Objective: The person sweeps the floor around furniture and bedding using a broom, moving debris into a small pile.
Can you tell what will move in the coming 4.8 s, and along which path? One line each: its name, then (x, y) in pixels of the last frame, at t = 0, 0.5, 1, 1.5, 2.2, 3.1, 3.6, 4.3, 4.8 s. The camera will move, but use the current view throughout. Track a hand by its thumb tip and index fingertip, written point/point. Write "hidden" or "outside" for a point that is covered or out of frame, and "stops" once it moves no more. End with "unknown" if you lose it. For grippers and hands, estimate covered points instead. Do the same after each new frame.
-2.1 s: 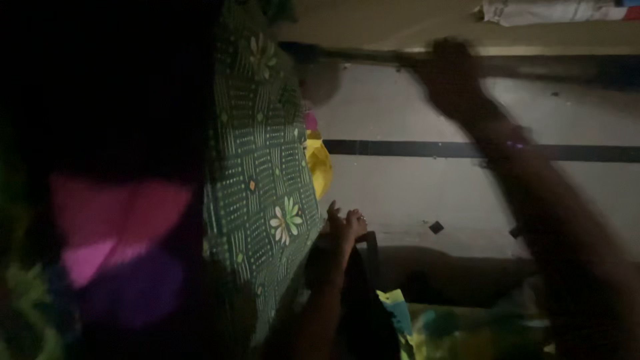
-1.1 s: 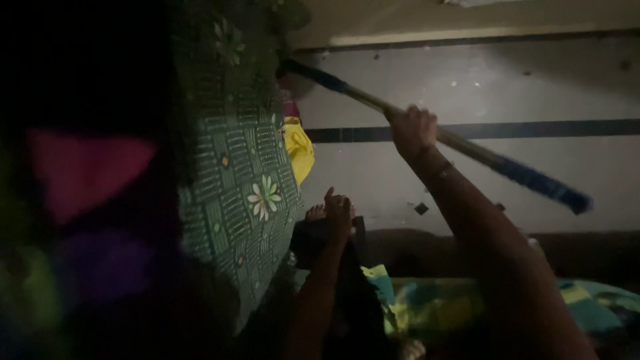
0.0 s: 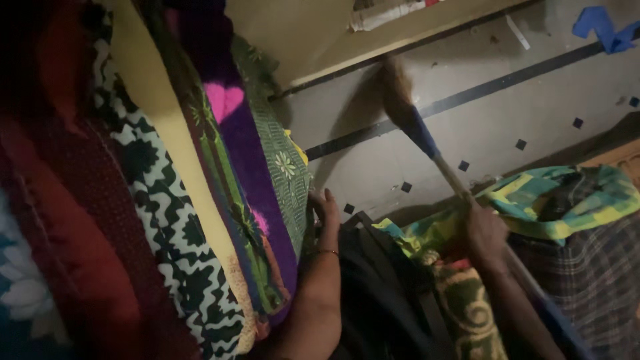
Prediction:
grass broom with blue and silver handle: (450, 176) (391, 201) (474, 189) (476, 161) (447, 185) (463, 194) (542, 168) (574, 144) (466, 211)
left hand: (327, 184)/(303, 184) (328, 188)/(313, 184) (338, 186)/(330, 184) (337, 166)/(334, 164) (328, 177)/(327, 178) (323, 192)/(321, 189) (327, 205)/(323, 202) (342, 228)/(334, 219) (349, 217)/(340, 208)
right hand: (460, 209)/(463, 205) (409, 217)/(406, 208) (490, 232)/(491, 211) (490, 183)/(493, 188) (469, 199)/(472, 201) (473, 218)/(477, 219) (552, 203)/(554, 203) (540, 184)/(540, 184) (506, 211)/(502, 210)

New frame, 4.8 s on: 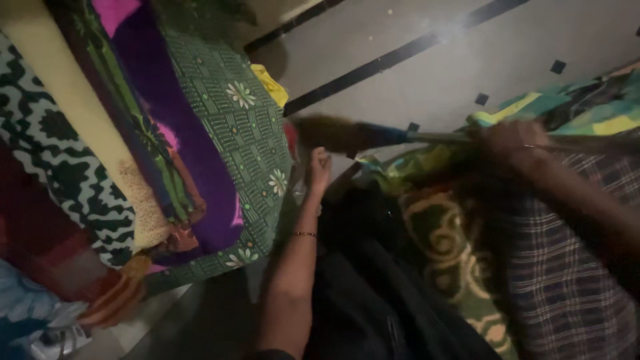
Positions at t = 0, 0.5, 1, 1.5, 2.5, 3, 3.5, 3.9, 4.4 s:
grass broom with blue and silver handle: (445, 138) (601, 65) (429, 136) (611, 38) (517, 41) (513, 40) (605, 30) (478, 112) (634, 9)
left hand: (329, 156)/(321, 147) (368, 133)/(360, 126) (379, 88)/(393, 112) (425, 58)/(419, 65) (357, 16)/(355, 28) outside outside outside outside
right hand: (489, 135)/(487, 134) (599, 100)/(608, 98) (439, 132)/(439, 139) (630, 79)/(630, 82) (552, 88)/(547, 92) (536, 52)/(529, 57) (625, 86)/(630, 81) (523, 138)/(517, 134) outside

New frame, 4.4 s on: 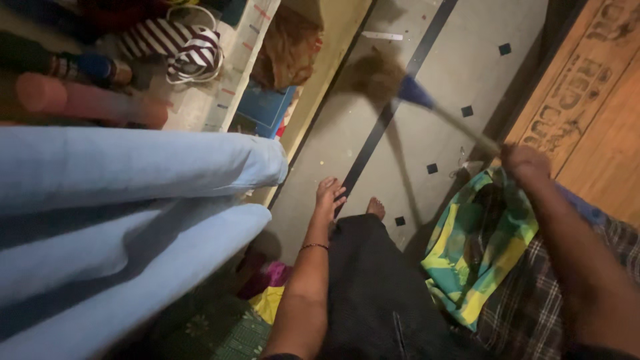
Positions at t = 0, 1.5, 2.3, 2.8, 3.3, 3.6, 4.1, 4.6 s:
grass broom with blue and silver handle: (465, 130) (353, 171) (330, 319) (374, 192) (346, 285) (386, 201) (381, 200) (405, 198)
left hand: (337, 182)/(333, 177) (343, 189)/(341, 186) (350, 275)/(348, 271) (350, 210)/(346, 204) (347, 208)/(347, 209) (343, 192)/(343, 193) (350, 194)/(350, 194) (356, 189)/(358, 187)
right hand: (504, 151)/(505, 156) (344, 244)/(347, 246) (292, 350)/(293, 343) (342, 224)/(342, 226) (332, 282)/(330, 288) (360, 207)/(357, 212) (351, 206)/(348, 211) (359, 223)/(358, 225)

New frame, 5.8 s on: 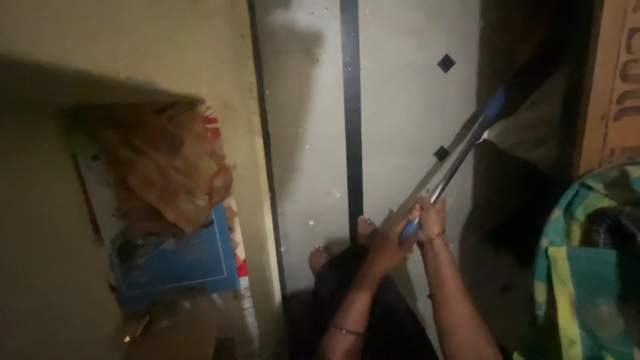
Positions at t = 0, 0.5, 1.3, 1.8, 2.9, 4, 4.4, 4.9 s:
grass broom with blue and silver handle: (467, 148) (508, 117) (512, 96) (473, 185) (459, 246) (371, 183) (442, 167) (338, 229)
left hand: (416, 233)/(406, 217) (394, 214)/(391, 207) (392, 217)/(390, 209) (405, 233)/(400, 228) (385, 249)/(383, 244) (340, 261)/(340, 253) (345, 261)/(344, 252) (339, 275)/(348, 268)
right hand: (417, 199)/(421, 201) (493, 119)/(496, 120) (504, 119)/(515, 113) (458, 256)/(468, 242) (418, 318)/(424, 306) (350, 275)/(360, 268) (426, 296)/(426, 269) (334, 303)/(336, 310)

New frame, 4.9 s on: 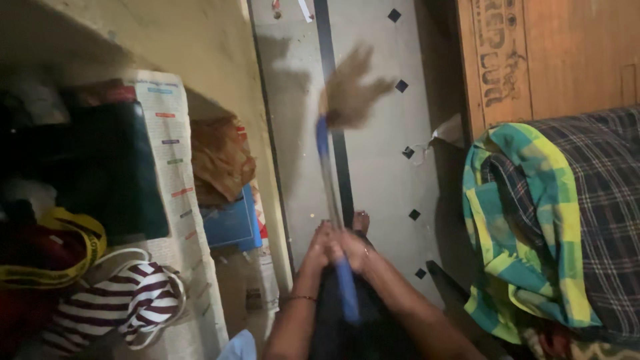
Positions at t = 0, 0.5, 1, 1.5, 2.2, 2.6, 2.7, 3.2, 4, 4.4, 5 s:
grass broom with blue and silver handle: (329, 185) (408, 173) (341, 191) (427, 124) outside (512, 64) (508, 94) (516, 173) outside outside (511, 185)
left hand: (333, 220)/(340, 220) (329, 211)/(336, 212) (336, 205)/(345, 209) (332, 187)/(336, 187) (388, 160)/(386, 159) (380, 163)/(379, 162) (376, 170)/(376, 168) (345, 201)/(346, 197) (343, 187)/(339, 186) (338, 207)/(335, 203) (289, 243)/(290, 235)
right hand: (330, 233)/(331, 237) (418, 256)/(418, 241) (351, 237)/(355, 241) (423, 195)/(426, 197) (465, 14)/(455, 31) (576, 120)/(561, 116) (630, 162)/(606, 146) (581, 169)/(564, 167) outside (531, 8)/(507, 3) outside/(597, 188)

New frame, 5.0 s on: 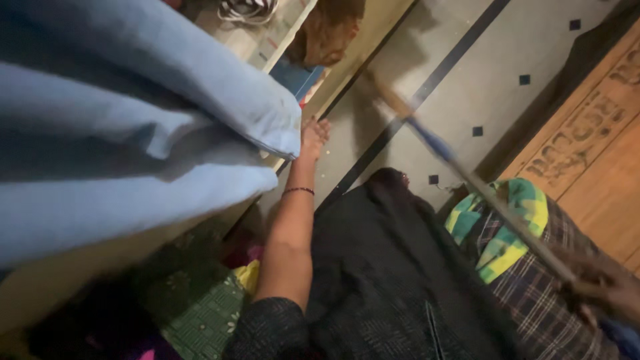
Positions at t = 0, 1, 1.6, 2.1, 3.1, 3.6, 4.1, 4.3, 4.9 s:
grass broom with blue and silver handle: (490, 200) (512, 124) (482, 152) (542, 130) (589, 99) (587, 35) outside outside (621, 72)
left hand: (315, 111)/(319, 110) (298, 123)/(298, 118) (338, 119)/(350, 123) (348, 112)/(361, 117) (423, 45)/(432, 59) outside/(463, 4) outside outside/(485, 1) outside
right hand: (557, 284)/(542, 248) (564, 186)/(554, 182) (560, 198)/(550, 197) (598, 195)/(579, 182) outside/(627, 147) (638, 46)/(637, 45) outside outside outside

